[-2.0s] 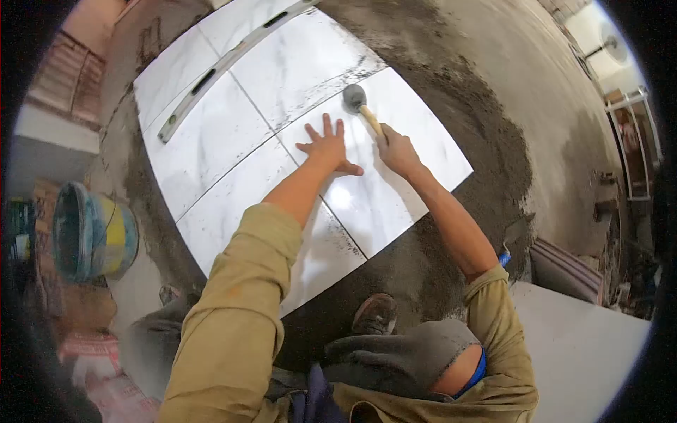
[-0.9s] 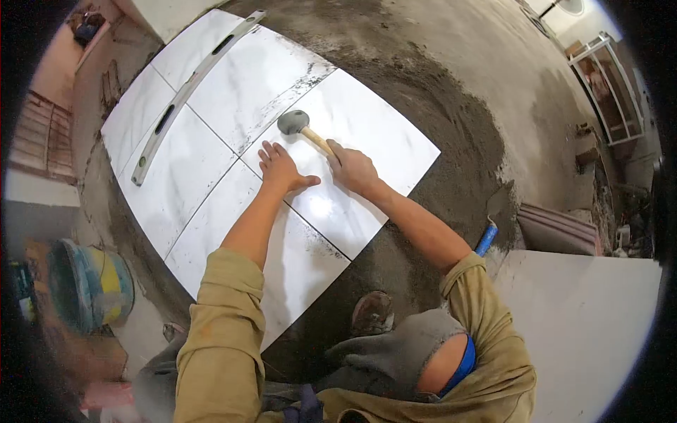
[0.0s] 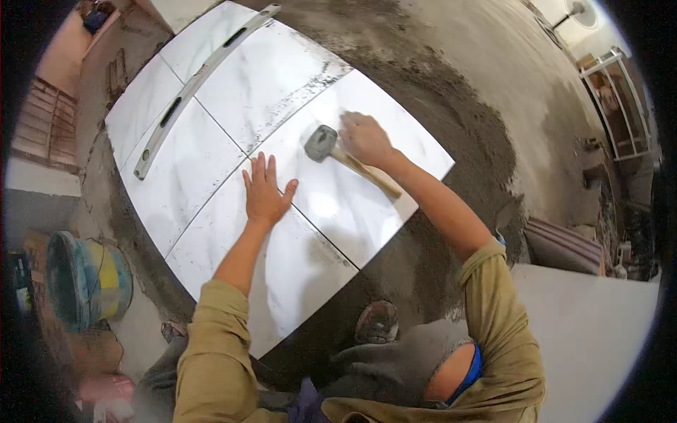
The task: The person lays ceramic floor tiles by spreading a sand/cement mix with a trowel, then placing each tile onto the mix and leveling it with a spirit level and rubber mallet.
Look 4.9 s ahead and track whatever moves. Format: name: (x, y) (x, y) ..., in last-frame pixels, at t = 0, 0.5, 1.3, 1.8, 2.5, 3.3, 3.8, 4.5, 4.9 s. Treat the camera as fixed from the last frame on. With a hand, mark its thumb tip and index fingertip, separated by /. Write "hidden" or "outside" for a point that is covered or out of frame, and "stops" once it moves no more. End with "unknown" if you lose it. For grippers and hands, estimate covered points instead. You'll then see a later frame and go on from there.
rubber mallet with wooden handle: (347, 161) (347, 161) (347, 161) (347, 161) (347, 161) (347, 161) (347, 161) (364, 236) (365, 241)
left hand: (295, 182)/(269, 157) (291, 179)/(267, 156) (314, 230)/(280, 194) (324, 234)/(287, 200) unknown
right hand: (338, 138)/(340, 130) (360, 74)/(364, 61) (444, 148)/(449, 149) (433, 144)/(453, 147) (431, 142)/(450, 146) (436, 143)/(451, 150) (421, 137)/(426, 121) (377, 244)/(384, 268) (375, 249)/(382, 268)

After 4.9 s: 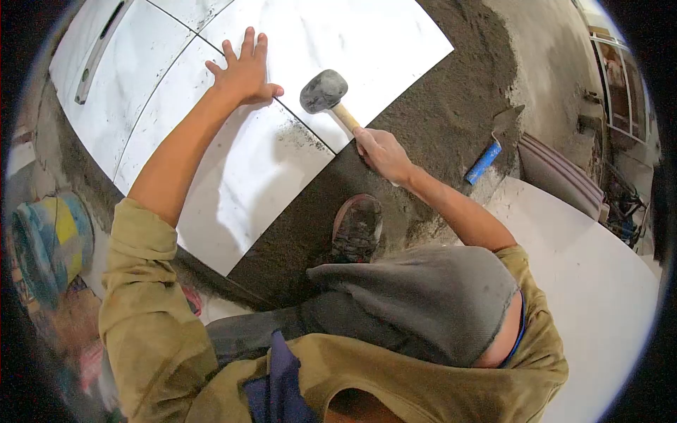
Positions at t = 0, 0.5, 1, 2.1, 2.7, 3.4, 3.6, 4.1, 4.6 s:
rubber mallet with wooden handle: (345, 116) (350, 117) (342, 90) outside outside outside outside (383, 21) (425, 37)
right hand: (358, 128)/(366, 154) (368, 133)/(371, 157) (362, 103)/(362, 119) (311, 11)/(305, 24) outside/(333, 1) outside/(350, 2) outside/(354, 4) (381, 38)/(380, 46) (426, 53)/(418, 61)

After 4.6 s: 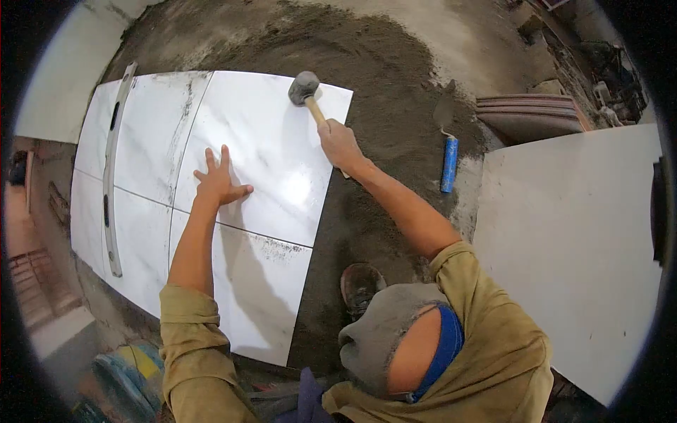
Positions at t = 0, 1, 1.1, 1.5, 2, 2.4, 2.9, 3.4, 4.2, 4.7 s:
rubber mallet with wooden handle: (315, 110) (322, 194) (323, 200) (316, 212) (311, 197) (277, 155) (225, 100) (206, 130) (220, 127) (231, 197)
left hand: (251, 192)/(221, 147) (264, 217)/(233, 177) (262, 218)/(233, 179) unknown
right hand: (322, 125)/(326, 132) (344, 197)/(351, 207) (343, 206)/(350, 217) (338, 216)/(347, 228) (333, 203)/(343, 208) (303, 159)/(310, 164) (245, 112)/(249, 111) (226, 130)/(234, 129) (238, 133)/(250, 129) (260, 195)/(267, 190)

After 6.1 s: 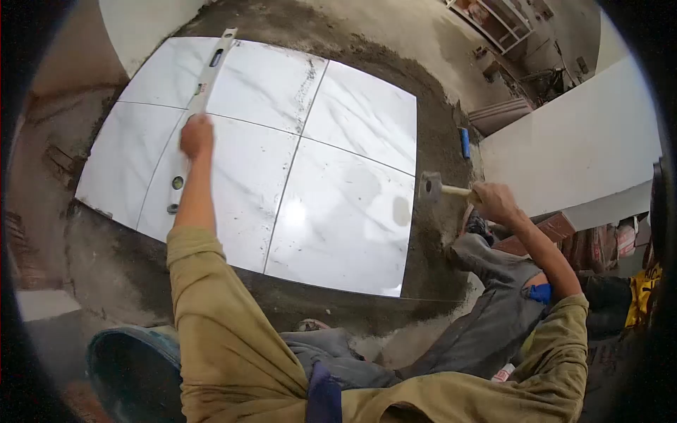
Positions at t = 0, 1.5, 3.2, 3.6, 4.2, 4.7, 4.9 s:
rubber mallet with wooden handle: (453, 190) (320, 207) stops
long aluminium spirit level: (197, 114) (414, 162) (436, 166) (436, 166) (436, 166) (417, 171) (416, 168)
left hand: (211, 116)/(208, 120) (422, 236)/(411, 210) unknown
right hand: (475, 197)/(481, 194) (454, 62)/(448, 62) unknown

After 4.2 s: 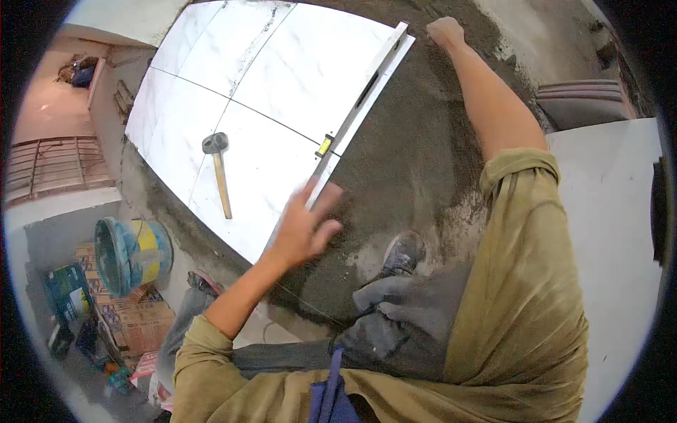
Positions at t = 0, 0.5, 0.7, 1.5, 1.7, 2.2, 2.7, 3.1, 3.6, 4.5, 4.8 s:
long aluminium spirit level: (326, 151) (327, 151) (325, 147) (288, 101) (313, 124) (328, 139) (332, 143) stops
left hand: (339, 226)/(331, 187) (309, 214)/(286, 184) (301, 202)/(290, 189) (228, 192)/(219, 178) (272, 211)/(265, 201) (289, 224)/(282, 207) (294, 226)/(285, 203) (291, 223)/(287, 204) (292, 221)/(288, 206) (285, 217)/(282, 218) (290, 218)/(286, 210)
right hand: (431, 29)/(432, 27) (440, 31)/(440, 29) (401, 51)/(415, 58) (314, 90)/(305, 94) (331, 112)/(323, 113) (348, 114)/(345, 111) (379, 90)/(362, 87) (376, 93)/(367, 88) (380, 91)/(361, 88) (371, 94)/(370, 92) (376, 85)/(365, 86)

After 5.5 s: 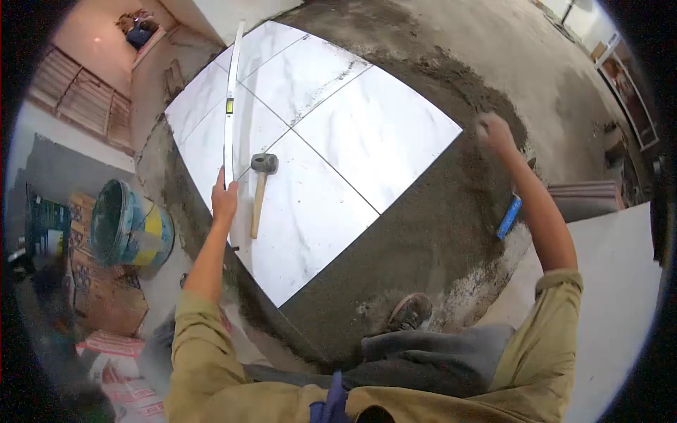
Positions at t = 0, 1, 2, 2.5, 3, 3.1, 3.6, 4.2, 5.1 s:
rubber mallet with wooden handle: (260, 189) (330, 163) (427, 164) (428, 162) (444, 142) (446, 141) (441, 144) (446, 143) (433, 167)
long aluminium spirit level: (230, 112) (227, 130) stops
left hand: (237, 183)/(225, 169) (336, 172)/(332, 162) (397, 156)/(394, 120) (397, 154)/(398, 119) (397, 155)/(404, 120) (397, 154)/(404, 120) unknown
right hand: (479, 126)/(480, 125) (371, 179)/(370, 182) (427, 159)/(425, 170) (428, 157)/(428, 164) (442, 144)/(442, 132) (443, 144)/(444, 133) (439, 142)/(439, 140) (444, 137)/(443, 148) (433, 164)/(431, 175)

